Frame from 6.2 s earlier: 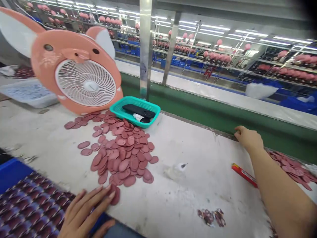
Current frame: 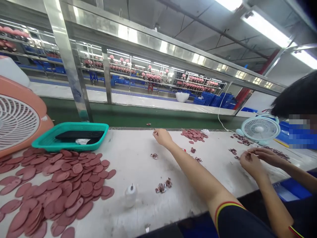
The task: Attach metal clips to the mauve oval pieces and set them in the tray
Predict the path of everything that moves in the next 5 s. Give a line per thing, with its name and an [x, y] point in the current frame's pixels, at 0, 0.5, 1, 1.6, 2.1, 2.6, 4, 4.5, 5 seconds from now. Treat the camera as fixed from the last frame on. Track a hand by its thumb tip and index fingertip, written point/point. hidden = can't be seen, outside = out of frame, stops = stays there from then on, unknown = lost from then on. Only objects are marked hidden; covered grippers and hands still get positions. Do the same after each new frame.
small metal clip: [149, 124] [154, 123] outside outside outside outside hidden outside outside
right hand: [151, 134]/[152, 131] [149, 121]/[151, 120] outside/[156, 233] outside outside outside outside outside outside

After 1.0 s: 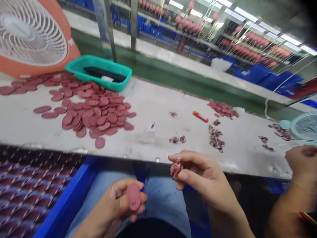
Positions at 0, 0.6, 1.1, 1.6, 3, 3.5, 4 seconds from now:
mauve oval piece: [134, 196] [133, 217] [132, 210] [132, 210] [133, 231] [135, 207] [128, 210]
small metal clip: [176, 170] [139, 219] [133, 215] [131, 220] outside [130, 216] [120, 220]
left hand: [130, 197]/[137, 189] [136, 214]/[142, 218] [131, 209]/[141, 209] [130, 213]/[139, 215] outside/[142, 228] [131, 204]/[144, 208] [125, 205]/[135, 213]
right hand: [177, 173]/[170, 161] [145, 221]/[141, 212] [144, 216]/[139, 211] [144, 219]/[138, 216] outside [145, 223]/[137, 198] [136, 217]/[128, 216]

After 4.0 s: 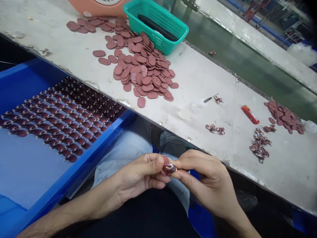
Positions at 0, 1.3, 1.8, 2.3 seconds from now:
mauve oval piece: [165, 164] hidden [8, 145] hidden
small metal clip: [169, 169] hidden [4, 145] hidden
left hand: [167, 159]/[168, 170] [21, 133]/[20, 136] [21, 143]/[14, 142] [30, 107]/[24, 100]

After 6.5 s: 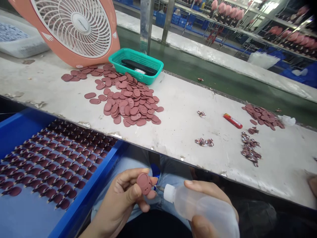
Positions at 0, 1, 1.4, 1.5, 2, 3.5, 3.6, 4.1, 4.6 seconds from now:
mauve oval piece: [144, 183] [141, 180] [140, 179] [147, 182] [153, 192] [149, 193] [150, 195] [150, 210] [152, 203]
small metal clip: [210, 142] [216, 143] [221, 149] [214, 158] [162, 191] [152, 203] [152, 206] [152, 233] [139, 233]
needle-tip glue bottle: [201, 208] [177, 128] stops
right hand: [200, 217]/[192, 187] [214, 142]/[207, 137] [222, 150]/[216, 144] [213, 159]/[204, 151] [164, 197]/[158, 187] [162, 204]/[153, 201] [162, 205]/[153, 202] [165, 226]/[151, 221] [157, 226]/[147, 221]

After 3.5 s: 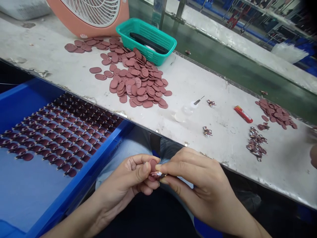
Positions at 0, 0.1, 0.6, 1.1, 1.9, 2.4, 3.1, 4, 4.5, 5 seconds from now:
mauve oval piece: [153, 167] [154, 169] [153, 181] [155, 176] [158, 168] [157, 177] [155, 174] [153, 197] [151, 185] [150, 174]
small metal clip: [157, 175] [157, 177] [157, 199] [143, 198] [188, 206] [169, 176] [161, 179] [159, 223] [156, 209] [152, 183]
left hand: [156, 164]/[156, 170] [156, 165]/[156, 172] [154, 181]/[159, 177] [156, 167]/[157, 183] [158, 162]/[161, 164] [157, 168]/[159, 183] [156, 167]/[156, 177] [158, 220]/[157, 188] [153, 195]/[157, 179] [149, 171]/[155, 172]
right hand: [165, 178]/[157, 174] [165, 179]/[157, 174] [167, 196]/[156, 189] [160, 196]/[151, 189] [185, 192]/[178, 186] [172, 185]/[166, 178] [168, 186]/[160, 177] [167, 218]/[157, 216] unknown

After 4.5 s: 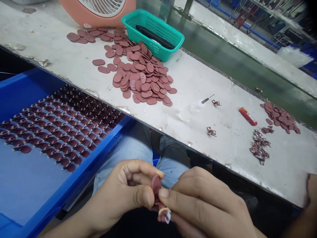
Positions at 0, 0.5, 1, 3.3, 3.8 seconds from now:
mauve oval piece: [156, 185] [154, 173] [149, 169] hidden hidden
mauve oval piece: [127, 94] [127, 94] [127, 94] [127, 94] [126, 120]
small metal clip: [164, 213] [159, 183] [152, 177] hidden hidden
needle-tip glue bottle: [190, 111] [190, 111] [190, 111] [190, 111] [195, 119]
left hand: [159, 197]/[162, 179] [154, 170]/[159, 171] [149, 164]/[155, 167] [58, 110]/[50, 96] [121, 125]/[127, 123]

